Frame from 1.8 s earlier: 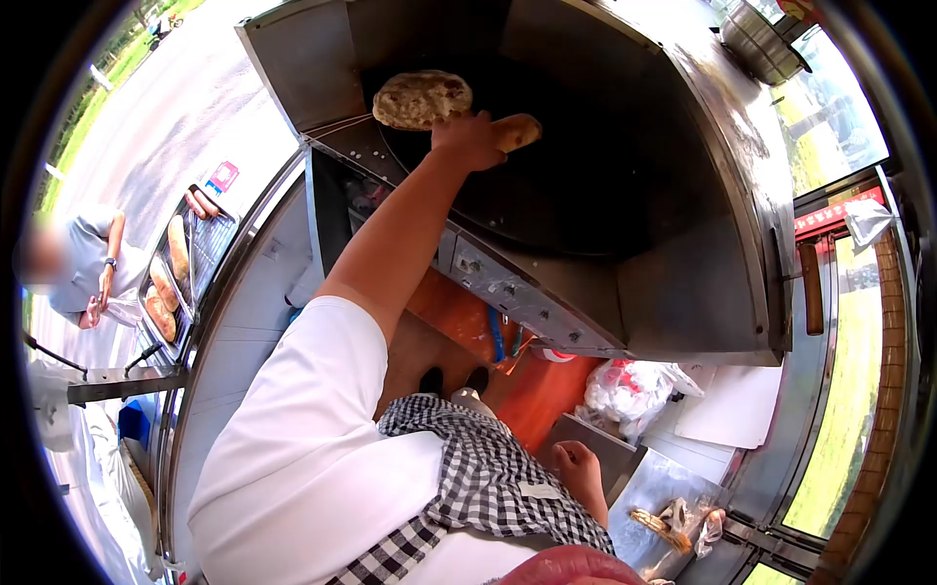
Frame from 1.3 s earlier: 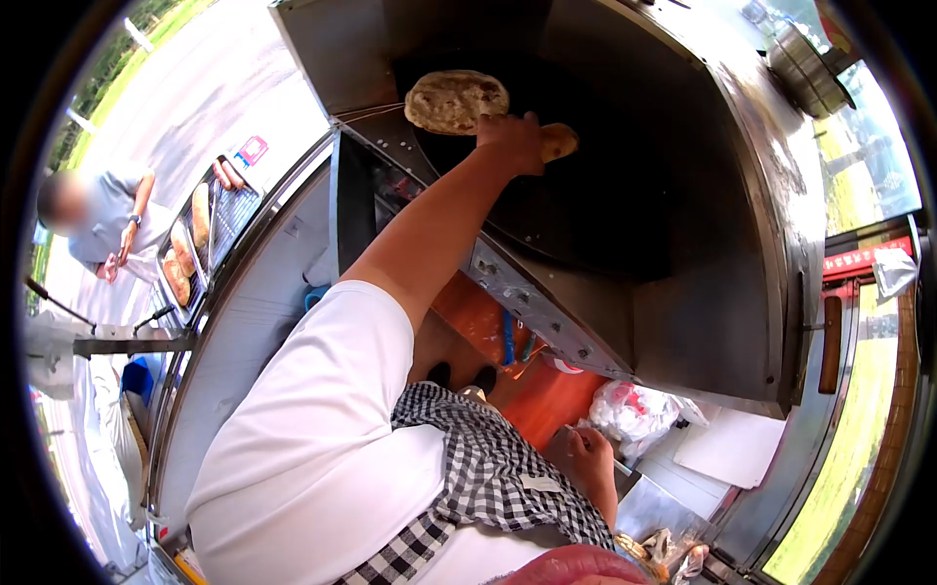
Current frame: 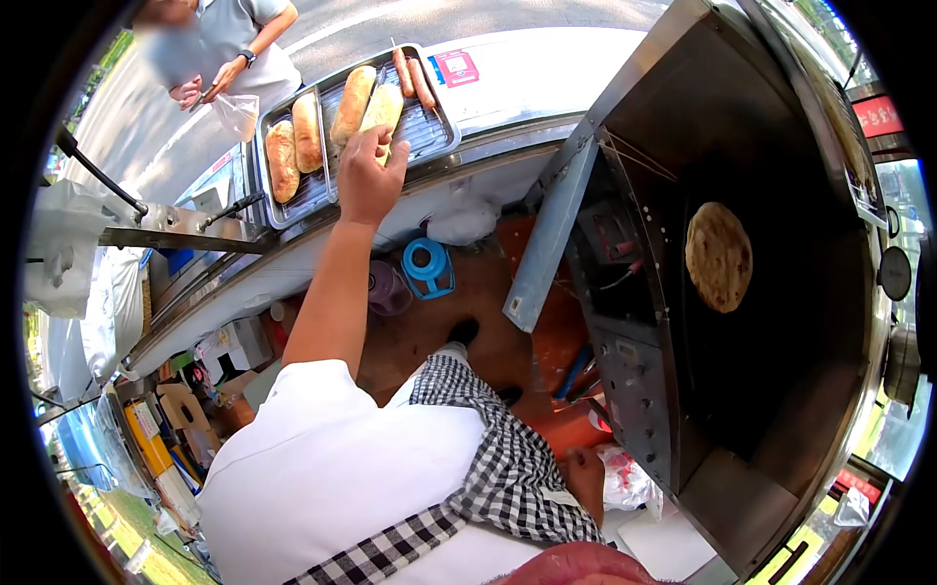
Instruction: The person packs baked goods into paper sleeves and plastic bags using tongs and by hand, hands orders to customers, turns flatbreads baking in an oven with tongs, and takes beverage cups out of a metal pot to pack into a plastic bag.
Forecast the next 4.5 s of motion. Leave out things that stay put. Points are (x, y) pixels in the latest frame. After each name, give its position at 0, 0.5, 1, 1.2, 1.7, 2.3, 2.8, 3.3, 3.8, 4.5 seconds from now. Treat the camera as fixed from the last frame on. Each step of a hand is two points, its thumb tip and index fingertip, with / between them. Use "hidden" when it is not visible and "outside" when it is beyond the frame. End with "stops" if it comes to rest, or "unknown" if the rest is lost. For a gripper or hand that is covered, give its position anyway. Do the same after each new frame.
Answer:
long golden baked bread roll: (381, 117) (379, 139) (379, 139) (379, 139) hidden hidden hidden hidden hidden hidden
left hand: (407, 146)/(393, 132) (552, 324)/(559, 312) (643, 551)/(644, 551) (617, 569)/(621, 569) outside/(629, 581) (679, 563)/(677, 558) (733, 521)/(731, 517) (813, 533)/(812, 531) (843, 509)/(839, 503) (848, 511)/(848, 507)
right hand: (571, 453)/(572, 452) (573, 502)/(573, 500) (591, 564)/(587, 558) outside/(584, 582) outside outside outside (736, 564)/(733, 564) (740, 554)/(737, 553) (763, 542)/(761, 541)

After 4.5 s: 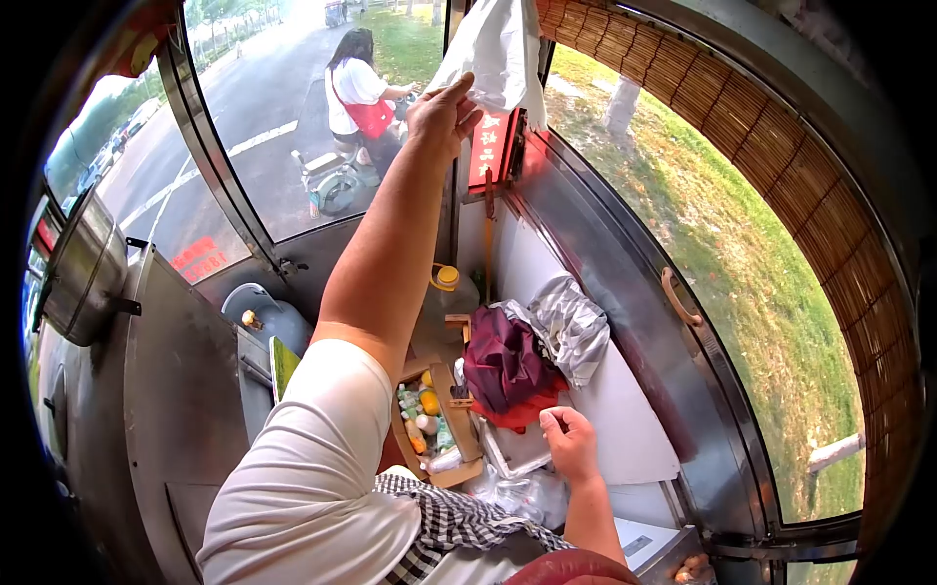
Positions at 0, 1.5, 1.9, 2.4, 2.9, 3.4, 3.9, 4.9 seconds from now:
thin translucent plastic bag: hidden (472, 48) (472, 51) (469, 202) (458, 321) (435, 348) (349, 349) (301, 316)
left hand: (466, 81)/(462, 85) (455, 74)/(456, 77) (443, 66)/(441, 78) (443, 250)/(421, 252) (451, 275)/(446, 272) (400, 308)/(397, 314) (292, 341)/(299, 343) (279, 288)/(286, 288)
right hand: (545, 415)/(545, 418) (493, 65)/(488, 78) (505, 70)/(541, 70) (465, 167)/(470, 163) (465, 310)/(473, 292) (477, 318)/(493, 298) (456, 349)/(460, 338) (453, 417)/(458, 413)

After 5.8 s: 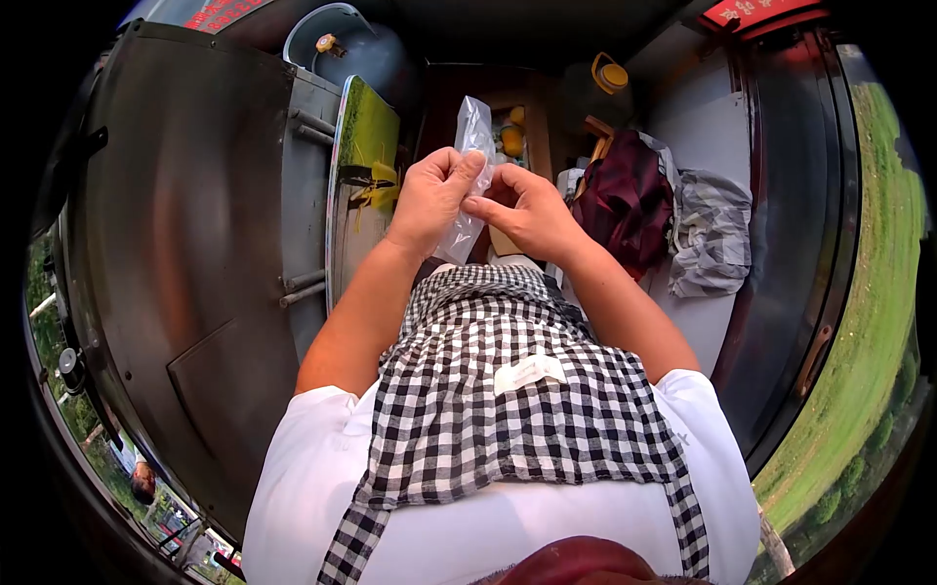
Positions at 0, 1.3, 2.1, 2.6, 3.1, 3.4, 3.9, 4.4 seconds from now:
thin translucent plastic bag: (468, 175) (235, 325) (222, 374) (322, 377) hidden hidden hidden hidden
left hand: (477, 154)/(465, 183) (195, 299)/(215, 324) (221, 419)/(232, 417) (324, 383)/(333, 390) (324, 335)/(333, 343) (337, 337)/(346, 345) (356, 338)/(363, 346) (365, 343)/(370, 351)
right hand: (471, 202)/(479, 195) (273, 300)/(229, 212) (229, 326)/(215, 307) unknown

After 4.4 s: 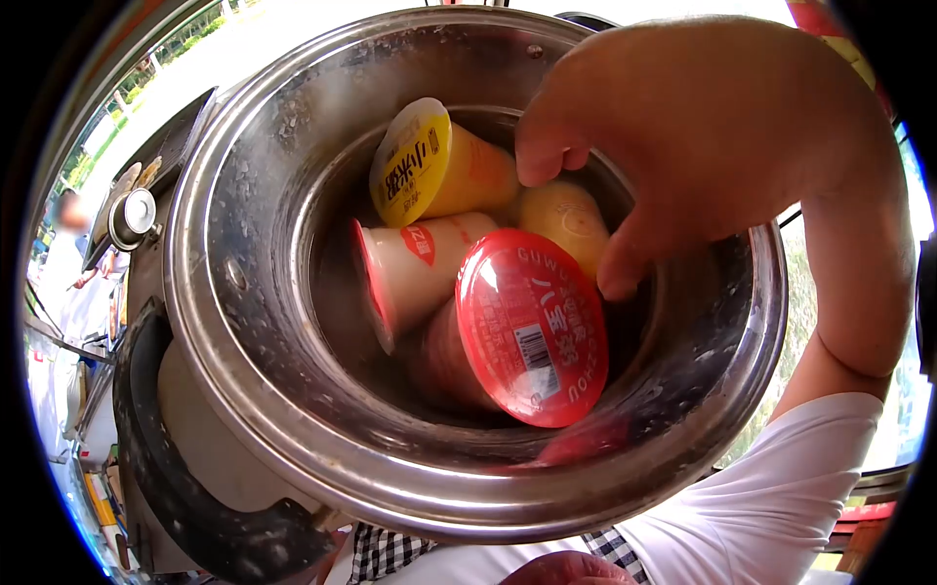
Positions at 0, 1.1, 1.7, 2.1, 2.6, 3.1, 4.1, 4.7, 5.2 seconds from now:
thin translucent plastic bag: hidden hidden hidden hidden hidden (345, 518) (310, 564) outside outside
sealed orange porridge cup with yellow-and-white lid: (565, 228) (539, 188) (563, 239) (563, 239) (528, 193) (535, 117) (376, 6) hidden outside
left hand: (351, 518)/(348, 523) (347, 519)/(342, 522) (351, 525)/(346, 527) (352, 528)/(346, 530) (354, 529)/(351, 530) (348, 530)/(347, 532) (293, 566)/(301, 572) outside outside
right hand: (605, 224)/(553, 159) (595, 174)/(550, 114) (621, 220)/(547, 143) (585, 128)/(546, 89) (598, 232)/(548, 148) (622, 105)/outside unknown

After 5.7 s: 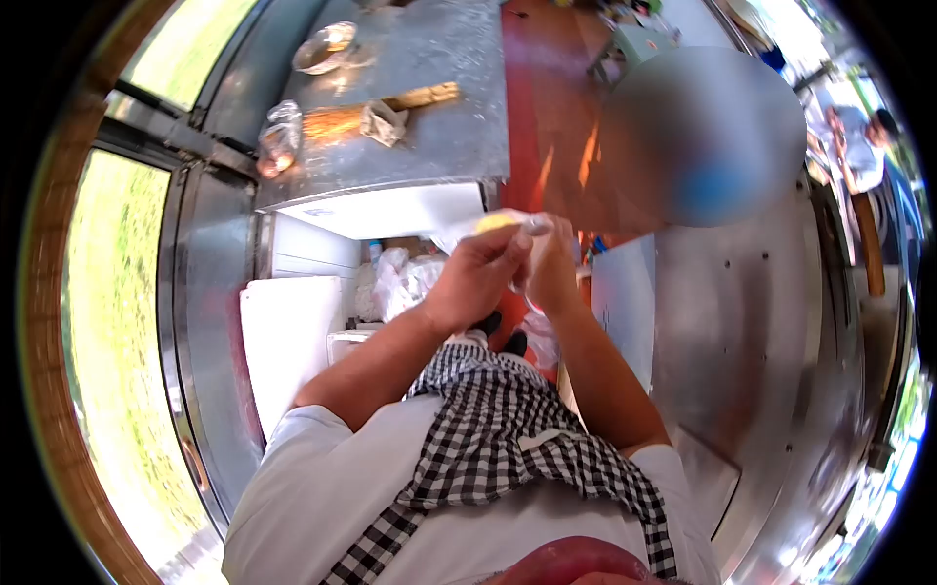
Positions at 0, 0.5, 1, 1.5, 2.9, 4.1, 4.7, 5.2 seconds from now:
thin translucent plastic bag: (495, 231) (406, 347) (297, 407) (323, 449) (391, 387) (387, 434) (391, 526) (405, 557)
sealed orange porridge cup with yellow-and-white lid: (495, 227) (407, 360) hidden hidden (391, 389) (400, 441) (399, 528) (412, 556)
left hand: (527, 239)/(544, 241) (356, 308)/(376, 294) (262, 407)/(275, 385) (298, 454)/(302, 435) (380, 416)/(386, 406) (387, 475)/(389, 460) (390, 545)/(390, 533) (405, 574)/(404, 563)
right hand: (516, 241)/(535, 218) (430, 306)/(438, 295) (174, 402)/(161, 384) (290, 386)/(283, 371) (391, 344)/(392, 348) (357, 407)/(357, 406) outside unknown

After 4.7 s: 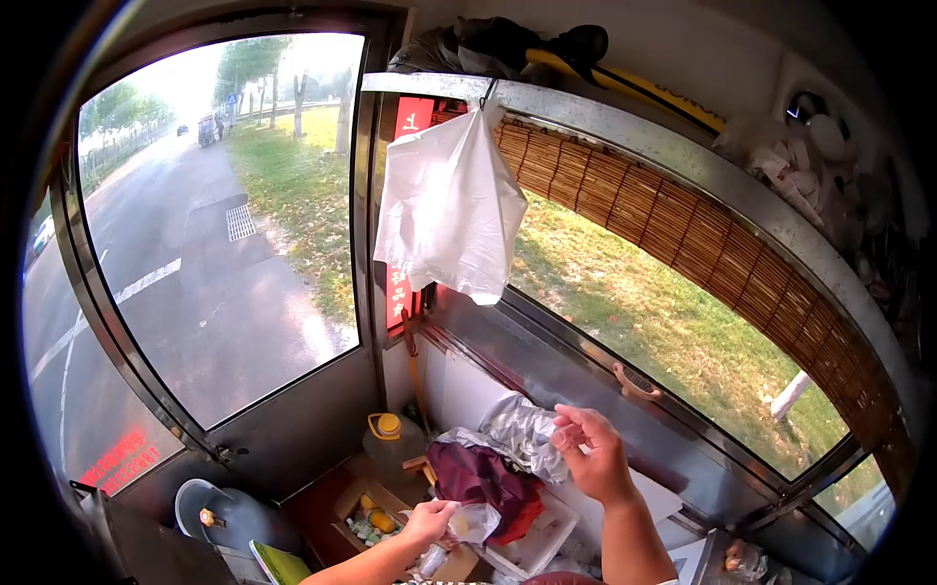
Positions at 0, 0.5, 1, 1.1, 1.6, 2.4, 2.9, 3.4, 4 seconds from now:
thin translucent plastic bag: (471, 522) (423, 489) (418, 490) (419, 490) (427, 480) (549, 503) (637, 560) outside outside
sealed orange porridge cup with yellow-and-white lid: (461, 524) (416, 492) (409, 492) (412, 493) (420, 482) (546, 508) (634, 563) outside outside
left hand: (455, 504)/(461, 509) (407, 468)/(413, 474) (399, 474)/(408, 481) (401, 475)/(409, 483) (407, 464)/(417, 471) (541, 486)/(544, 488) (652, 543)/(651, 544) (701, 565)/(696, 564) outside
right hand: (557, 436)/(561, 411) (523, 43)/(523, 27) (527, 70)/(521, 64) (526, 70)/(521, 62) (493, 33)/(506, 24) (555, 500)/(560, 484) (642, 552)/(644, 551) outside unknown

